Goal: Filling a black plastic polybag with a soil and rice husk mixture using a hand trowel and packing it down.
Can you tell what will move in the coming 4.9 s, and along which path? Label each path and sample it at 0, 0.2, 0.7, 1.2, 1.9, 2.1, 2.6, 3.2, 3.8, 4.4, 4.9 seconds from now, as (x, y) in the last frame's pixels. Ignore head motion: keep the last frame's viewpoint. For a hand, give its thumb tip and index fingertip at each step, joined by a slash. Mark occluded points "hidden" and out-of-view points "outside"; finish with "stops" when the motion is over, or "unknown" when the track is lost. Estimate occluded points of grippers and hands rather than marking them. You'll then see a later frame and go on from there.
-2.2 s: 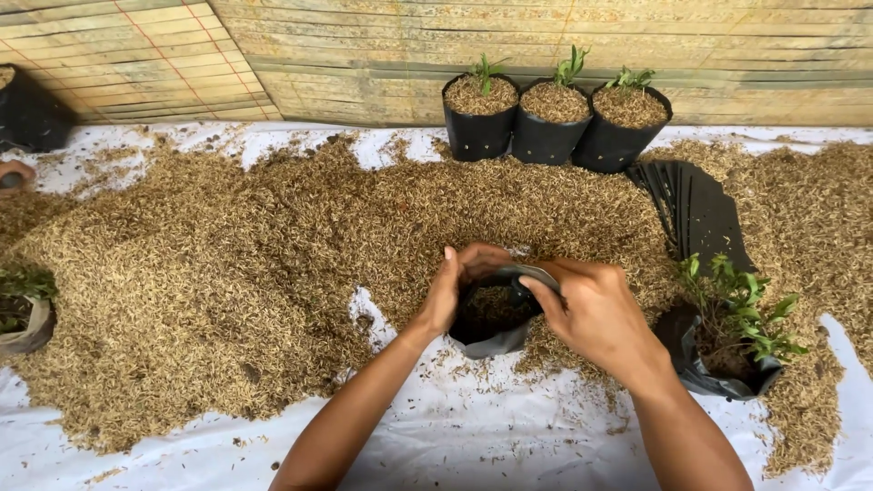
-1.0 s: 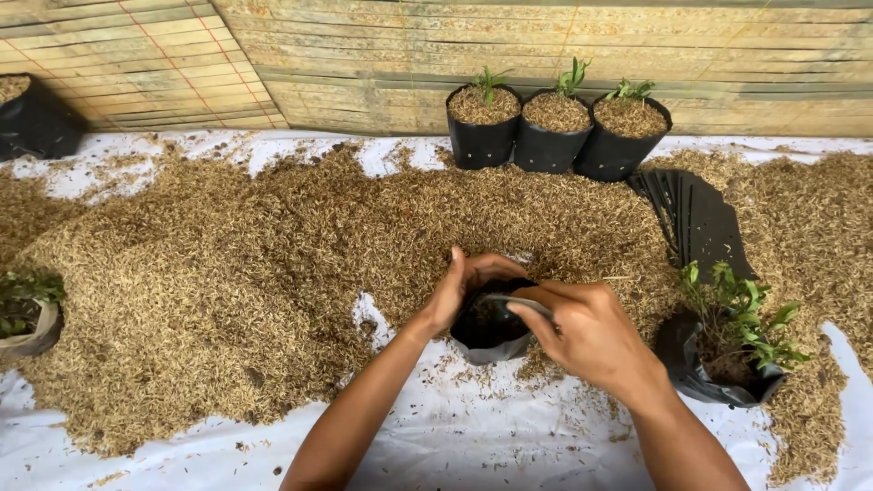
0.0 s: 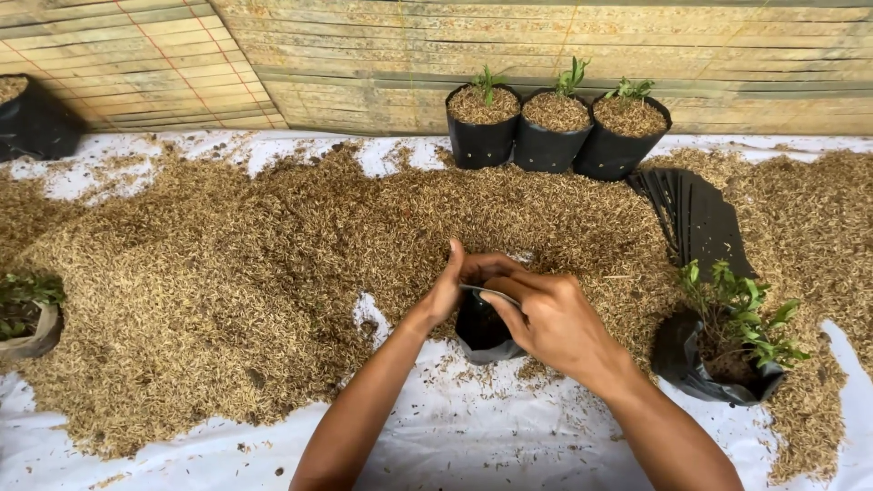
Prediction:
dark hand trowel: (488, 297) (495, 300) (527, 306) (488, 318) (512, 286) (524, 280) (526, 307) (575, 207) (585, 251) (533, 250) (568, 247)
left hand: (451, 238)/(528, 271) (450, 238)/(531, 273) (464, 240)/(541, 278) (455, 235)/(530, 268) (462, 235)/(534, 273) (465, 234)/(534, 267) (462, 237)/(538, 272) (458, 248)/(466, 235) (422, 326)/(454, 258) (460, 257)/(480, 217) (468, 228)/(482, 239)
right hand: (488, 294)/(492, 298) (499, 304)/(506, 309) (532, 307)/(535, 307) (492, 318)/(491, 316) (517, 284)/(518, 281) (530, 276)/(531, 275) (531, 308)/(532, 308) (591, 203)/(582, 206) (609, 262)/(612, 244) (550, 264)/(543, 251) (598, 258)/(594, 241)

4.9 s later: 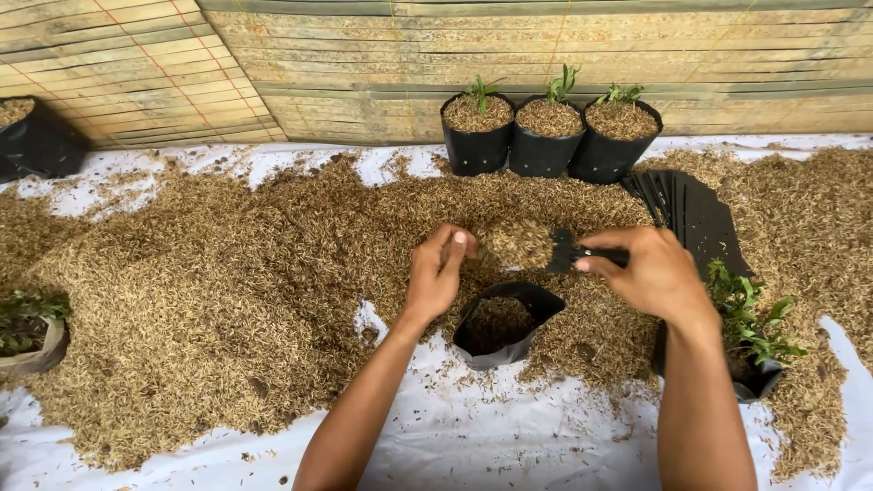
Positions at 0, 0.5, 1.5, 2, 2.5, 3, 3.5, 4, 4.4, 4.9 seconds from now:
dark hand trowel: (559, 251) (567, 309) (568, 311) (617, 262) (519, 234) (553, 237) (595, 285) (522, 310) (519, 303) (529, 307)
left hand: (462, 236)/(476, 246) (433, 263)/(494, 254) (446, 289)/(504, 270) (437, 279)/(499, 269) (416, 253)/(474, 255) (407, 250)/(458, 251) (493, 292)/(500, 264) (466, 290)/(464, 277) (470, 281)/(473, 272) (465, 285)/(474, 272)
right hand: (589, 261)/(584, 245) (601, 321)/(597, 300) (601, 326)/(603, 303) (653, 266)/(656, 255) (541, 244)/(540, 230) (582, 252)/(577, 232) (650, 275)/(630, 257) (518, 321)/(500, 305) (514, 311)/(504, 295) (529, 316)/(522, 302)

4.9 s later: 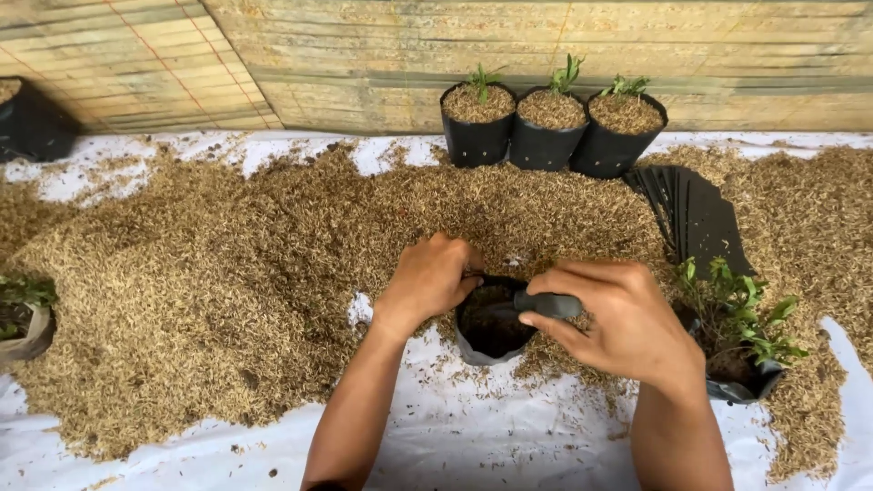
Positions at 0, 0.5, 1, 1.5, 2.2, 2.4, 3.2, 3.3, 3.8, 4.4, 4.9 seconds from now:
dark hand trowel: (533, 306) (538, 313) (607, 222) (522, 252) (579, 254) (589, 247) (509, 291) (514, 302) (498, 300) (517, 287) (521, 299)
left hand: (466, 280)/(476, 266) (469, 297)/(467, 278) (447, 244)/(449, 238) (430, 267)/(434, 261) (464, 242)/(474, 226) (496, 263)/(500, 230) (451, 295)/(454, 277) (456, 292)/(455, 278) (462, 281)/(464, 278) (487, 272)/(492, 269) (495, 270)/(507, 271)
right hand: (532, 314)/(526, 300) (542, 322)/(530, 306) (633, 212)/(647, 211) (553, 264)/(541, 254) (605, 261)/(610, 234) (619, 251)/(626, 226) (507, 295)/(498, 289) (524, 303)/(510, 297) (527, 294)/(497, 296) (537, 286)/(517, 283) (534, 297)/(522, 293)

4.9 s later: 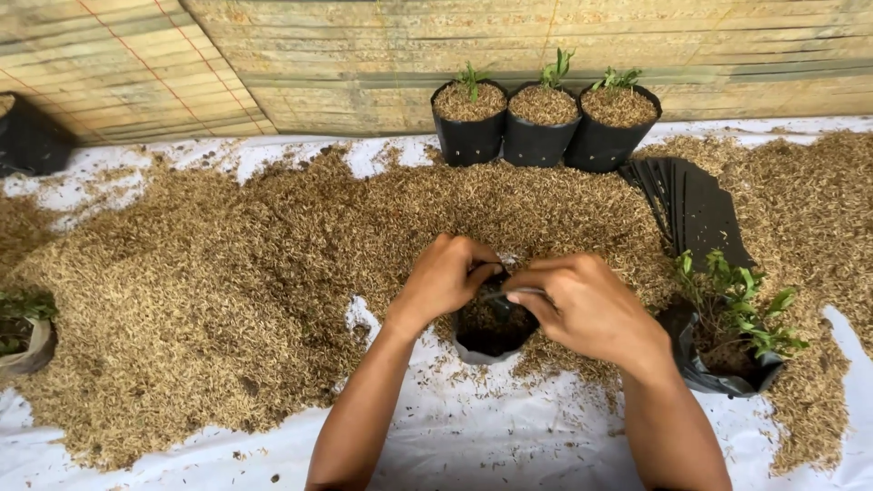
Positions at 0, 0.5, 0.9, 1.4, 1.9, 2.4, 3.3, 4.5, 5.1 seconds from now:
dark hand trowel: (510, 297) (519, 298) (528, 290) (521, 294) (529, 279) (498, 304) (496, 283) (490, 292) (474, 306)
left hand: (487, 270)/(499, 270) (514, 357)/(494, 340) (514, 336)/(515, 333) (517, 340)/(520, 321) (525, 349)/(516, 337) (497, 342)/(474, 340) (484, 348)/(461, 335) (425, 277)/(485, 273) (431, 259)/(503, 268)
right hand: (523, 295)/(511, 292) (536, 298)/(524, 299) (540, 293)/(533, 292) (533, 301)/(522, 287) (532, 275)/(523, 271) (506, 308)/(502, 309) (499, 284)/(502, 293) (492, 290)/(487, 289) (485, 301)/(477, 298)

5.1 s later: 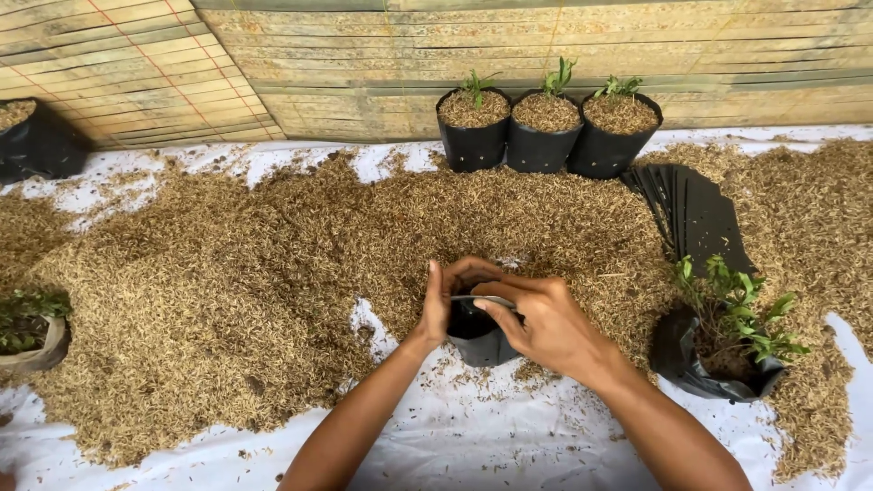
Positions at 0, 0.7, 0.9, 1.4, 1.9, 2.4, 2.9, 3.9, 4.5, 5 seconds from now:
dark hand trowel: (475, 303) (505, 292) (507, 294) (520, 290) (528, 306) (508, 328) (483, 317) (518, 301) (492, 305) (484, 328)
left hand: (433, 258)/(504, 268) (487, 226)/(534, 269) (516, 226)/(540, 284) (531, 228)/(543, 294) (529, 236)/(561, 294) (411, 236)/(485, 249) (416, 287)/(470, 273) (425, 280)/(484, 270) (426, 281)/(484, 271) (429, 289)/(481, 275)
right hand: (485, 298)/(477, 296) (514, 290)/(506, 286) (509, 290)/(503, 285) (529, 285)/(524, 277) (537, 303)/(530, 295) (507, 328)/(501, 321) (488, 316)/(483, 316) (521, 301)/(517, 299) (497, 305)/(497, 302) (496, 329)/(482, 320)

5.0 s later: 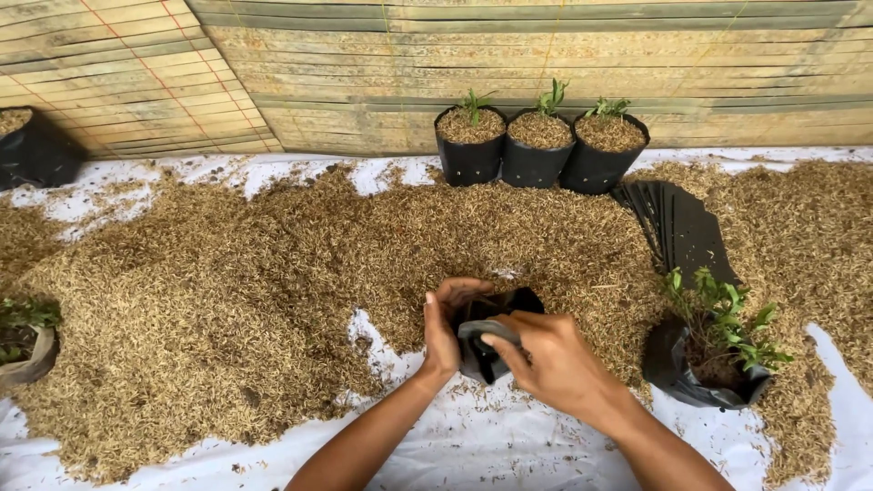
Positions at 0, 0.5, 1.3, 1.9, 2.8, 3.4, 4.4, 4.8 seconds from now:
dark hand trowel: (486, 337) (481, 318) (515, 294) (572, 233) (532, 264) (520, 255) (545, 311) (561, 315)
left hand: (431, 299)/(481, 286) (426, 290)/(484, 280) (434, 290)/(489, 282) (429, 246)/(454, 242) (439, 302)/(451, 264) (448, 267)/(437, 284) (476, 287)/(485, 284) (479, 287)/(486, 285)
right hand: (497, 338)/(484, 329) (487, 314)/(484, 310) (520, 296)/(519, 289) (561, 233)/(546, 224) (558, 266)/(554, 256) (555, 263)/(549, 256) (588, 320)/(585, 308) (604, 326)/(605, 318)

